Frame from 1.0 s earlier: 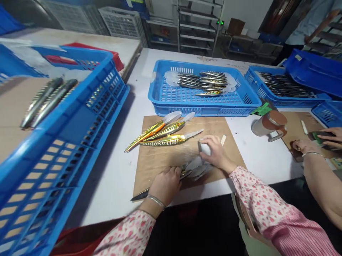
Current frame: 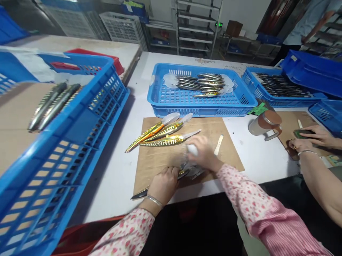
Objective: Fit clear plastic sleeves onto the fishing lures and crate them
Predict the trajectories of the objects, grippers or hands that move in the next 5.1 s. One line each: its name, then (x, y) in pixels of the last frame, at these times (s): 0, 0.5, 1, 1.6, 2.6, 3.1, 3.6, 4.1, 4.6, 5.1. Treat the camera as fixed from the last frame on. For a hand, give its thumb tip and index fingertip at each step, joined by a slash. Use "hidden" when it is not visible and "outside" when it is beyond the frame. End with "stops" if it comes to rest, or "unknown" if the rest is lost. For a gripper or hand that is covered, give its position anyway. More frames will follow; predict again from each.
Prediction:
gold striped lure with orange belly: (165, 181) (164, 180) (163, 182) (186, 178) stops
white and green sanding block: (192, 150) (197, 147) (178, 155) (202, 146) (196, 160) (198, 148) (197, 158) (195, 161) (200, 146) (198, 153)
left hand: (176, 178)/(176, 174) (175, 178)/(175, 175) (176, 177)/(176, 174) (190, 178)/(188, 178) stops
right hand: (188, 154)/(186, 146) (188, 153)/(186, 145) (182, 156)/(181, 146) (195, 150)/(197, 143) (194, 156)/(193, 149) (196, 155)/(195, 148) (196, 157)/(194, 150) (195, 158)/(193, 150) (196, 149)/(197, 142) (196, 152)/(196, 146)

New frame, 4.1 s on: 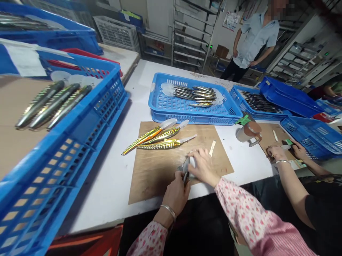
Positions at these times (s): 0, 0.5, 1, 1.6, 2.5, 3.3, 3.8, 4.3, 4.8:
gold striped lure with orange belly: (185, 181) (185, 179) (186, 179) (166, 179) (165, 178) (167, 169) (174, 164) (179, 181) (183, 179)
white and green sanding block: (192, 163) (196, 149) (195, 155) (201, 150) (178, 154) (225, 154) (224, 154) (211, 150) (193, 149)
left hand: (187, 181)/(185, 177) (187, 181)/(185, 178) (188, 180)/(186, 178) (171, 175)/(175, 174) (172, 177)/(170, 175) (167, 167)/(174, 168) (177, 168)/(179, 160) (195, 184)/(187, 171) (182, 184)/(182, 174)
right hand: (192, 160)/(190, 153) (193, 152)/(193, 145) (193, 154)/(192, 149) (194, 154)/(193, 146) (178, 159)/(177, 151) (223, 152)/(224, 147) (223, 152)/(224, 147) (209, 150)/(209, 142) (190, 152)/(189, 144)

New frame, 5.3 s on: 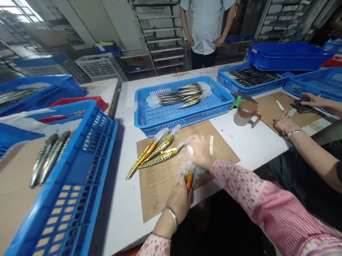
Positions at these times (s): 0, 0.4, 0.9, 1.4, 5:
gold striped lure with orange belly: (188, 185) (186, 191) (186, 190) (184, 192) hidden
white and green sanding block: (190, 150) (196, 142) (191, 148) (193, 158) (210, 140)
left hand: (189, 189)/(187, 180) (194, 187)/(188, 178) (195, 185)/(190, 180) (193, 184)/(189, 178) unknown
right hand: (185, 156)/(184, 148) (191, 144)/(191, 137) (187, 153)/(186, 145) (190, 155)/(188, 148) (206, 133)/(205, 129)

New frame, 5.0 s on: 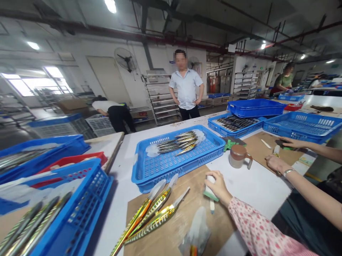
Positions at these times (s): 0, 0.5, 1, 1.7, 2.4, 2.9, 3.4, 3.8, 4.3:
gold striped lure with orange belly: hidden (184, 245) (186, 253) outside outside outside (190, 254) outside outside
white and green sanding block: (211, 188) (190, 205) (181, 216) (181, 213) (189, 214) (191, 214) (199, 198) (205, 187) (195, 191)
right hand: (206, 180)/(205, 175) (187, 214)/(184, 205) (184, 219)/(181, 211) (187, 215)/(185, 208) (185, 214)/(186, 204) (190, 209)/(191, 201) (194, 201)/(194, 194) (199, 183)/(200, 178) (192, 199)/(193, 193)

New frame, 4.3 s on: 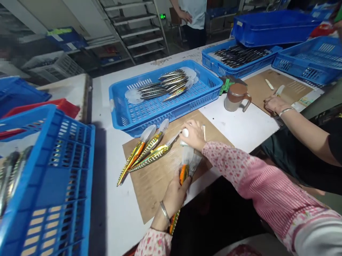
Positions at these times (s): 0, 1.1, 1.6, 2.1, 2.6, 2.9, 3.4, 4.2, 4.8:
gold striped lure with orange belly: (182, 182) outside outside outside outside outside outside outside hidden
gold striped lure with orange belly: (134, 157) (134, 157) (134, 157) (134, 157) (139, 147) (139, 149) (139, 151) (186, 177) (190, 174)
white and green sanding block: (185, 134) hidden hidden (211, 134) (211, 133) (211, 132) (211, 132) (208, 133) (190, 142)
left hand: (191, 176)/(182, 166) outside outside outside (135, 153)/(133, 146) (140, 151)/(136, 146) (137, 156)/(132, 153) (187, 181)/(183, 178) (188, 181)/(185, 181)

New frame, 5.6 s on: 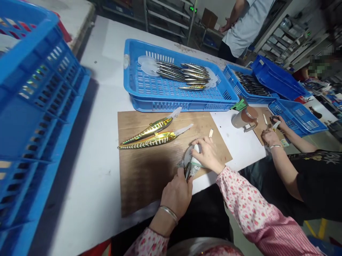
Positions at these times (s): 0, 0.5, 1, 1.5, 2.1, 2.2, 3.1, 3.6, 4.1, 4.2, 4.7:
gold striped lure with orange belly: (187, 174) (186, 174) (186, 173) (186, 175) (186, 174) (186, 176) (185, 174) (184, 173) (184, 175) (184, 174) (164, 174)
white and green sanding block: (196, 150) (195, 151) (197, 150) (197, 151) (199, 148) (196, 160) (197, 155) (199, 139) (195, 153) (196, 146) (207, 144)
left hand: (189, 177)/(185, 176) (189, 177)/(185, 177) (189, 177)/(185, 177) (188, 177)/(185, 177) (189, 177)/(185, 177) (189, 178)/(186, 178) (189, 178)/(185, 177) (188, 177)/(184, 177) (188, 177)/(185, 177) (188, 178)/(185, 177) (176, 173)/(173, 169)
right hand: (194, 146)/(193, 142) (194, 149)/(193, 144) (193, 150)/(193, 145) (195, 149)/(194, 145) (195, 151)/(195, 146) (193, 155)/(192, 150) (194, 153)/(194, 147) (195, 139)/(197, 136) (191, 149)/(191, 144) (191, 147)/(191, 143) (205, 144)/(205, 136)

